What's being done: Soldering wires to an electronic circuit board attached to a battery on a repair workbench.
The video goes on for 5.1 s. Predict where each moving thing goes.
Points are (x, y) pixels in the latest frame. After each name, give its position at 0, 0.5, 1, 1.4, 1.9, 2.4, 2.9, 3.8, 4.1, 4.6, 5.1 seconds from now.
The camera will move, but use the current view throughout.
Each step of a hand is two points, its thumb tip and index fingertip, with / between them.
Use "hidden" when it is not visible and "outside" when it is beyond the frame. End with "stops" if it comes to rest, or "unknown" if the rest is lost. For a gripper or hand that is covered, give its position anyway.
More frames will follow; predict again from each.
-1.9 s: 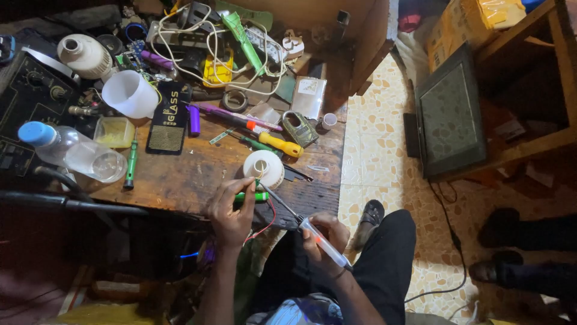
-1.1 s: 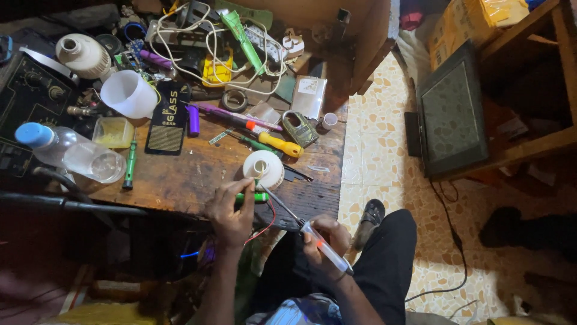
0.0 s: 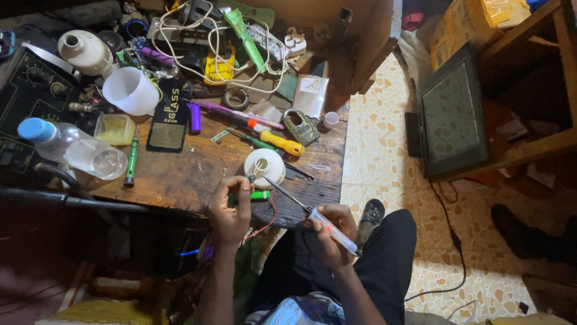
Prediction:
soldering iron with translucent handle: (325, 225) (320, 226) (321, 227) (321, 229) (319, 227) (329, 211) (325, 208) (328, 209) (327, 210) (319, 225) (324, 226)
right hand: (318, 224)/(321, 212) (308, 223)/(314, 212) (311, 224)/(316, 211) (311, 227)/(317, 215) (310, 225)/(314, 213) (318, 210)/(323, 199) (313, 207)/(317, 196) (318, 208)/(322, 198) (316, 210)/(321, 200) (306, 221)/(313, 211) (314, 218)/(318, 210)

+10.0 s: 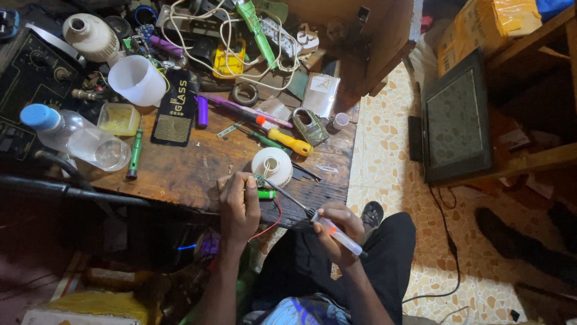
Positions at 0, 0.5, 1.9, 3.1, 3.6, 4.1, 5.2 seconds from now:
soldering iron with translucent handle: (330, 228) (330, 229) (414, 81) (341, 232) (332, 227) stops
left hand: (250, 178)/(254, 189) (250, 179)/(255, 189) (255, 181)/(256, 185) (263, 186)/(253, 175) (259, 185)/(257, 178) stops
right hand: (315, 223)/(319, 213) (315, 222)/(319, 212) (404, 69)/(413, 65) (331, 227)/(335, 217) (322, 223)/(325, 212) stops

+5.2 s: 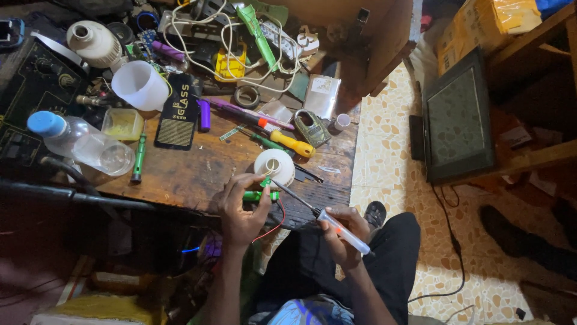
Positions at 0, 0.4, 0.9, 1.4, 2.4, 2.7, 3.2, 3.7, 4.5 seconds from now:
soldering iron with translucent handle: (335, 227) (338, 228) (369, 204) (396, 66) (333, 238) (332, 233) (332, 234) (332, 233) (331, 243)
left hand: (265, 188)/(263, 178) (265, 187)/(263, 178) (266, 186)/(264, 180) (268, 187)/(264, 183) (261, 187)/(253, 177) (258, 187)/(251, 178) (258, 187)/(252, 178) (261, 187)/(254, 183) (259, 185)/(253, 186)
right hand: (324, 221)/(328, 211) (326, 222)/(330, 212) (355, 194)/(359, 191) (387, 53)/(394, 50) (323, 231)/(328, 221) (324, 226)/(326, 217) (322, 226)/(326, 218) (323, 225)/(325, 216) (316, 235)/(324, 226)

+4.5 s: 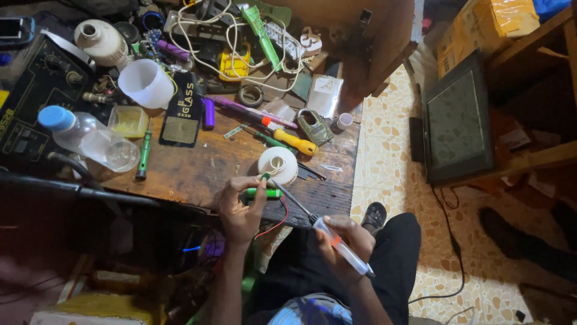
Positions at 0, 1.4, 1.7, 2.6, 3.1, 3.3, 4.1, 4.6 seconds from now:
soldering iron with translucent handle: (334, 239) (325, 235) (340, 239) (363, 241) (364, 237) (359, 231) (326, 234) (324, 232)
small green circuit board: (265, 177) (264, 177) (265, 176) (275, 182) (278, 182) (267, 183) (261, 176) (262, 174)
left hand: (263, 182)/(257, 183) (260, 181)/(257, 185) (260, 180)/(257, 183) (274, 186)/(261, 174) (277, 189)/(276, 181) (266, 186)/(265, 183) (253, 180)/(252, 182) (255, 179)/(254, 179)
right hand: (319, 231)/(327, 223) (311, 227)/(317, 219) (325, 232)/(331, 223) (353, 236)/(356, 225) (357, 232)/(358, 223) (351, 226)/(350, 218) (316, 229)/(321, 217) (310, 227)/(317, 216)

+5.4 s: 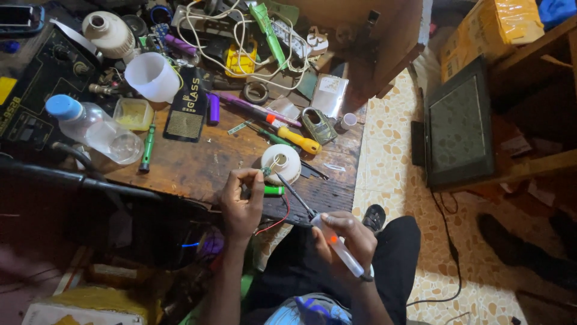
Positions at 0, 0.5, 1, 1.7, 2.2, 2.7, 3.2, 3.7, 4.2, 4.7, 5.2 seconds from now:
soldering iron with translucent handle: (331, 236) (324, 233) (329, 233) (329, 232) (326, 236) (326, 234) (324, 231) (375, 216) (408, 53) (378, 31) (378, 31)
right hand: (315, 229)/(324, 221) (310, 225)/(318, 217) (312, 226)/(322, 218) (313, 225)/(322, 216) (312, 226)/(320, 219) (311, 227)/(320, 218) (310, 222)/(319, 216) (364, 209)/(369, 204) (396, 43)/(405, 50) (352, 52)/(396, 16) (318, 217)/(315, 205)

